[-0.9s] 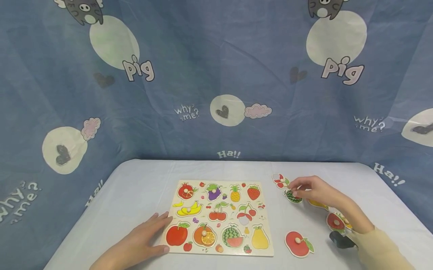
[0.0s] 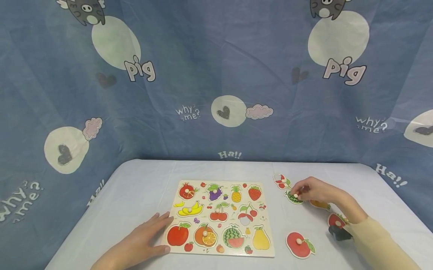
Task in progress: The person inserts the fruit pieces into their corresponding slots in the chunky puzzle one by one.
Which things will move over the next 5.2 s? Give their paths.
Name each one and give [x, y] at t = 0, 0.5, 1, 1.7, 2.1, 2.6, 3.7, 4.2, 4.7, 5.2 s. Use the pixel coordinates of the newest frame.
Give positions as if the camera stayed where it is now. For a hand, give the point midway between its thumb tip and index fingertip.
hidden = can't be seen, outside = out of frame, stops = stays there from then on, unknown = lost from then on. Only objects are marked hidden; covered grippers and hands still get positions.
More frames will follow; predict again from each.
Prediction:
watermelon puzzle piece: [296, 197] [296, 196] [295, 197] [290, 200] [286, 202] [277, 207] [254, 227] [246, 232] [238, 237] [235, 237]
right hand: [287, 196] [287, 198] [286, 198] [284, 200] [279, 202] [270, 209] [247, 228] [238, 233] [230, 236] [225, 237]

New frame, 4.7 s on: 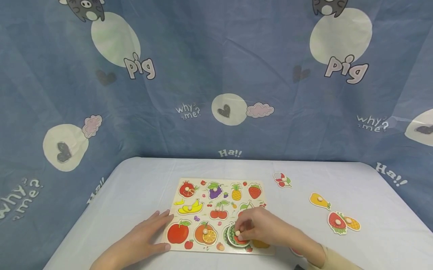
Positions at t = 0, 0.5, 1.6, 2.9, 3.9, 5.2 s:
right hand: [230, 234] [226, 235] [232, 230] [269, 183] [277, 177] [274, 181]

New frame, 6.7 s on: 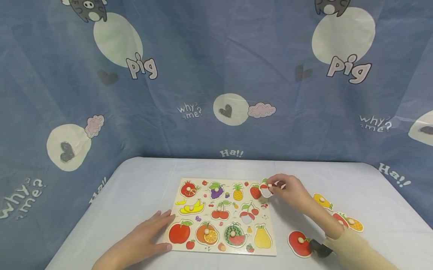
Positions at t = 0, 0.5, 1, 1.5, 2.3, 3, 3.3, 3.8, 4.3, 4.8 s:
red and white lychee puzzle piece: [267, 188] [261, 196] [254, 207] [249, 213] stops
right hand: [261, 186] [255, 194] [248, 204] [242, 209] [241, 210] [247, 208] [250, 211] [260, 219] [275, 228] [289, 240]

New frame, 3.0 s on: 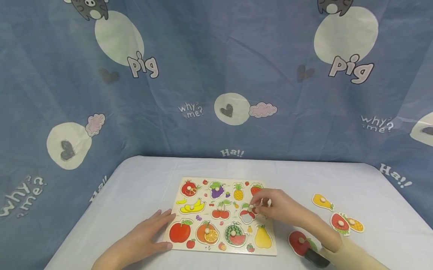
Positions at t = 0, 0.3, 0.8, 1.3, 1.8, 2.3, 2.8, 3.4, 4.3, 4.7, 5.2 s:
red apple puzzle piece: [301, 243] [301, 243] [301, 243] [301, 243] [301, 243] [300, 244] [300, 243] [295, 241] [276, 241] [263, 238] [246, 238]
right hand: [248, 208] [251, 211] [261, 219] [276, 228] [290, 240] [293, 244] [290, 242] [283, 240] [266, 239] [255, 237] [238, 238]

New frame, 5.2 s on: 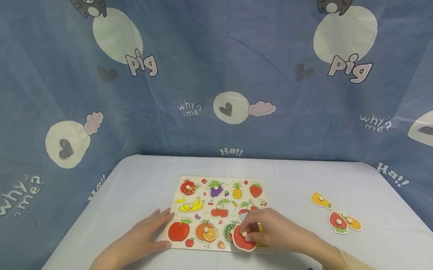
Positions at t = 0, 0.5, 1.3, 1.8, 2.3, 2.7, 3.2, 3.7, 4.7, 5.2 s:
red apple puzzle piece: [245, 237] [232, 237] [210, 228] [196, 225] [187, 225] [180, 229] stops
right hand: [237, 236] [224, 236] [203, 226] [190, 223] [181, 223] [174, 226] [171, 228] [171, 229] [182, 217] [198, 212]

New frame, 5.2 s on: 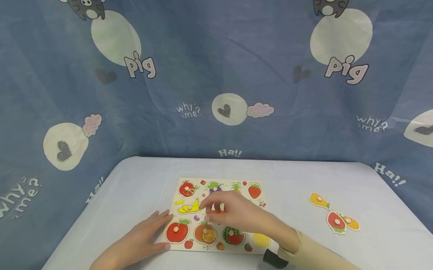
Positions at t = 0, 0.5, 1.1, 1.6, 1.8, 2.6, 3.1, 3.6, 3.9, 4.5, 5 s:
yellow pear puzzle piece: [319, 200] [319, 200] [319, 200] [319, 200] [319, 200] [319, 200] [319, 200] [319, 199] [316, 200] [311, 201] [304, 202]
right hand: [197, 214] [226, 206] [252, 200] [273, 193] [281, 190] [306, 192] [311, 198] [310, 200] [307, 200] [302, 200] [295, 201]

